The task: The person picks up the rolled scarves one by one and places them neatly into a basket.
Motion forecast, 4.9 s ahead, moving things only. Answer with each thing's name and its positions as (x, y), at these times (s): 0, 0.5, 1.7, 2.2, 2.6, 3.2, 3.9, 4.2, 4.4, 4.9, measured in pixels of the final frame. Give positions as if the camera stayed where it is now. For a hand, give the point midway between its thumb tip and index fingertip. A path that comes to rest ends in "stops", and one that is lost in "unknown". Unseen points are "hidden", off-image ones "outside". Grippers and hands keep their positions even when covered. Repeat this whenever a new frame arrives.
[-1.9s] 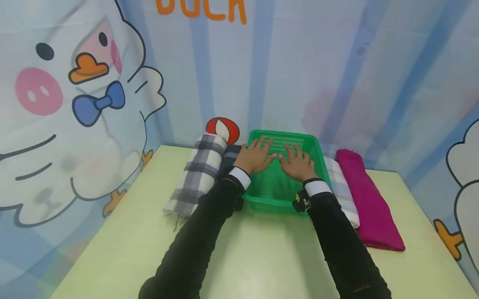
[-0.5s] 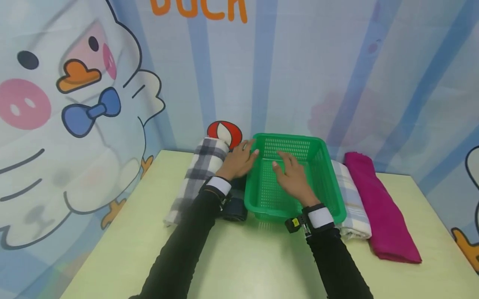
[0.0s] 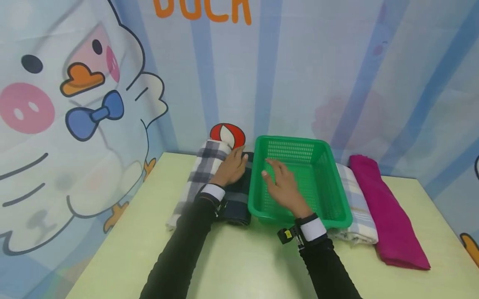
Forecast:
navy rolled scarf with grey stripes: (239, 188) (239, 188) (239, 188) (239, 188) (239, 188) (236, 186) (229, 172) (227, 168) (226, 166) (229, 163)
left hand: (245, 150) (240, 155) (238, 167) (240, 168) (240, 169) (239, 166) (229, 154) (225, 150) (223, 148) (222, 146)
right hand: (263, 164) (254, 168) (242, 177) (241, 177) (240, 178) (239, 180) stops

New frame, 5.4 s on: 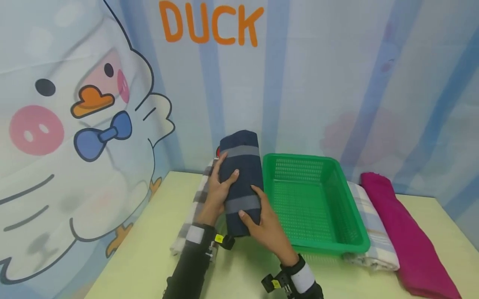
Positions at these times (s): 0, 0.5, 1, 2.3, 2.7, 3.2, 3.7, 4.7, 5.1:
navy rolled scarf with grey stripes: (242, 181) (244, 180) (248, 181) (261, 183) (266, 185) (272, 188) (278, 188) (288, 187) (288, 188)
left hand: (233, 160) (234, 160) (236, 161) (247, 160) (253, 162) (260, 164) (268, 170) (274, 175) (274, 174)
right hand: (246, 195) (245, 195) (249, 195) (261, 193) (266, 191) (271, 188) (277, 187) (283, 182) (283, 183)

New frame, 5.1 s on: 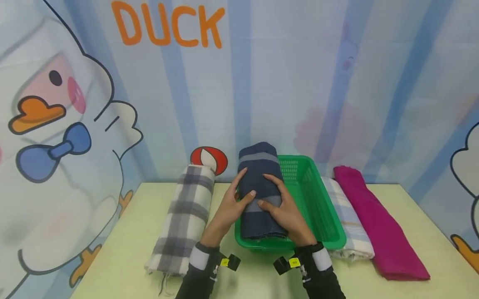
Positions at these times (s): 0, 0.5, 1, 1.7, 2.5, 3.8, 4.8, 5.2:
navy rolled scarf with grey stripes: (261, 190) (261, 191) (261, 194) (261, 195) (263, 198) (264, 203) stops
right hand: (259, 184) (258, 184) (259, 186) (258, 186) (260, 189) (261, 197) (269, 207) (272, 215)

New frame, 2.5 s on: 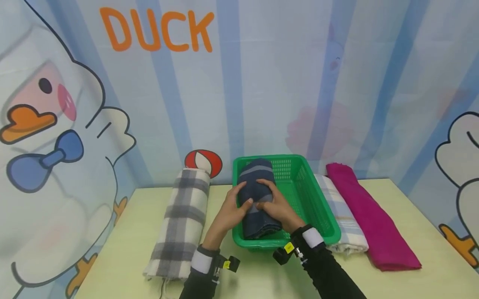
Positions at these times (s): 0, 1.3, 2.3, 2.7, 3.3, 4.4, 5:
navy rolled scarf with grey stripes: (258, 198) (260, 203) (263, 204) (263, 205) (262, 206) (267, 205) (267, 205)
right hand: (255, 189) (257, 197) (265, 206) (269, 214) (267, 216) (294, 202) (321, 198)

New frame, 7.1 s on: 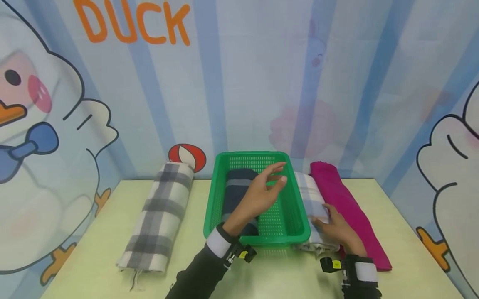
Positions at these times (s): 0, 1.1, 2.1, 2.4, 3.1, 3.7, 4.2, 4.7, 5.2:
white and light blue plaid rolled scarf: (314, 211) (310, 211) (319, 211) (322, 210) (327, 201) (324, 195) (323, 192) (317, 189) (315, 188)
left hand: (282, 168) (286, 170) (290, 170) (293, 174) (297, 176) (296, 175) (296, 167) (296, 162) (296, 161)
right hand: (311, 206) (307, 204) (317, 199) (320, 198) (329, 191) (328, 186) (324, 184) (321, 184) (319, 183)

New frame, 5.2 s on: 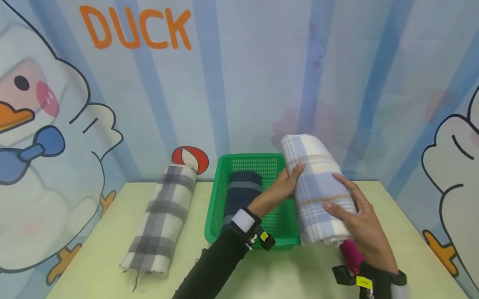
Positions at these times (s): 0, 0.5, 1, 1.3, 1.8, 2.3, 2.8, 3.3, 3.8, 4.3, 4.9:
white and light blue plaid rolled scarf: (317, 189) (310, 190) (305, 191) (302, 190) (294, 184) (288, 184) (285, 184) (283, 189) (281, 194) (279, 195) (278, 198)
left hand: (299, 162) (290, 162) (286, 160) (282, 158) (270, 148) (267, 147) (265, 149) (266, 153) (266, 157) (264, 162) (262, 167)
right hand: (322, 184) (316, 184) (311, 184) (311, 183) (303, 185) (295, 185) (291, 189) (289, 192) (289, 195) (287, 197) (285, 198)

